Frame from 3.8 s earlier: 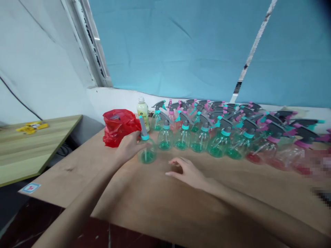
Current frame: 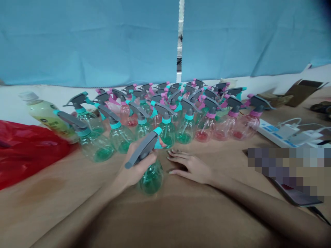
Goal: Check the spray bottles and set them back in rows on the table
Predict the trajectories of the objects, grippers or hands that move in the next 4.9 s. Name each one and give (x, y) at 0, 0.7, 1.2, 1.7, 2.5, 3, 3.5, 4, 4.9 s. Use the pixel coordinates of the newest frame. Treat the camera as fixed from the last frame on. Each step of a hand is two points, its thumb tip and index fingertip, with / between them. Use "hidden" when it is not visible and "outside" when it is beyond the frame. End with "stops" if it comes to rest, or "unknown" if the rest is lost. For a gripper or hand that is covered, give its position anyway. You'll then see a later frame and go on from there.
left hand: (156, 154)/(161, 152) (159, 154)/(164, 152) (158, 152)/(160, 155) (156, 153)/(160, 153) (157, 153)/(163, 139) (157, 154)/(161, 150) (156, 155)/(162, 154) (159, 154)/(166, 139) (157, 155)/(164, 146)

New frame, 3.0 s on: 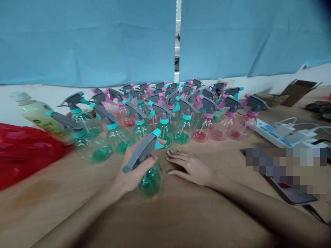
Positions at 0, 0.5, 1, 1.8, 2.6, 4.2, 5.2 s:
left hand: (155, 155)/(159, 151) (154, 157)/(159, 155) (156, 156)/(164, 140) (155, 156)/(161, 147) (155, 155)/(161, 147) (160, 169)/(157, 156) unknown

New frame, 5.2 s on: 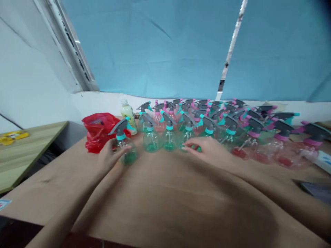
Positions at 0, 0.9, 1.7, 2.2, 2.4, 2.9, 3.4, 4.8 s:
green spray bottle with grey and teal trigger: (150, 134) (151, 138) (193, 162) (210, 164) (201, 163) (197, 163) stops
right hand: (186, 149)/(184, 148) (142, 126)/(148, 125) (203, 163)/(212, 133) unknown

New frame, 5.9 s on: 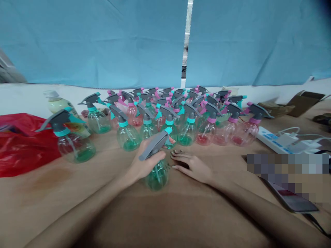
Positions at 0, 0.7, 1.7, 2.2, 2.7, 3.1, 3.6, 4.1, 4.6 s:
left hand: (164, 153)/(173, 143) (165, 152)/(172, 143) (164, 152)/(167, 150) (166, 150)/(172, 140) (166, 150)/(173, 139) (164, 151)/(171, 147) (164, 151)/(167, 149) (164, 150)/(164, 152) (165, 150)/(169, 148)

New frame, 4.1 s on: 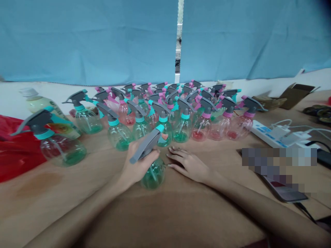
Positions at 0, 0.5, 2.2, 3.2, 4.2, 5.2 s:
green spray bottle with grey and teal trigger: (151, 163) (151, 163) (152, 163) (109, 169) (91, 142) (88, 137)
green spray bottle with grey and teal trigger: (118, 130) (118, 130) (118, 130) (118, 130) (117, 134) (112, 146)
left hand: (157, 149)/(157, 152) (158, 150)/(162, 148) (162, 148)/(163, 141) (111, 180)/(103, 159) (85, 147)/(77, 145) (76, 154)/(63, 143)
right hand: (171, 167)/(166, 156) (171, 167)/(166, 156) (171, 167)/(166, 156) (165, 162)/(164, 157) (104, 140)/(120, 122) (102, 163)/(115, 138)

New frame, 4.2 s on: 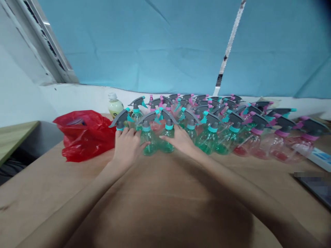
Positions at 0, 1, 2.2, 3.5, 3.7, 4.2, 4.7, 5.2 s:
green spray bottle with grey and teal trigger: (169, 134) (169, 143) (211, 163) (201, 159) (203, 159) (204, 159) stops
left hand: (148, 141)/(140, 137) (146, 145)/(136, 134) (228, 153)/(225, 141) (206, 147)/(208, 146) (207, 148)/(211, 143) (209, 147)/(216, 141) unknown
right hand: (161, 136)/(171, 123) (164, 156)/(170, 137) (199, 189)/(205, 157) (220, 176)/(211, 162) stops

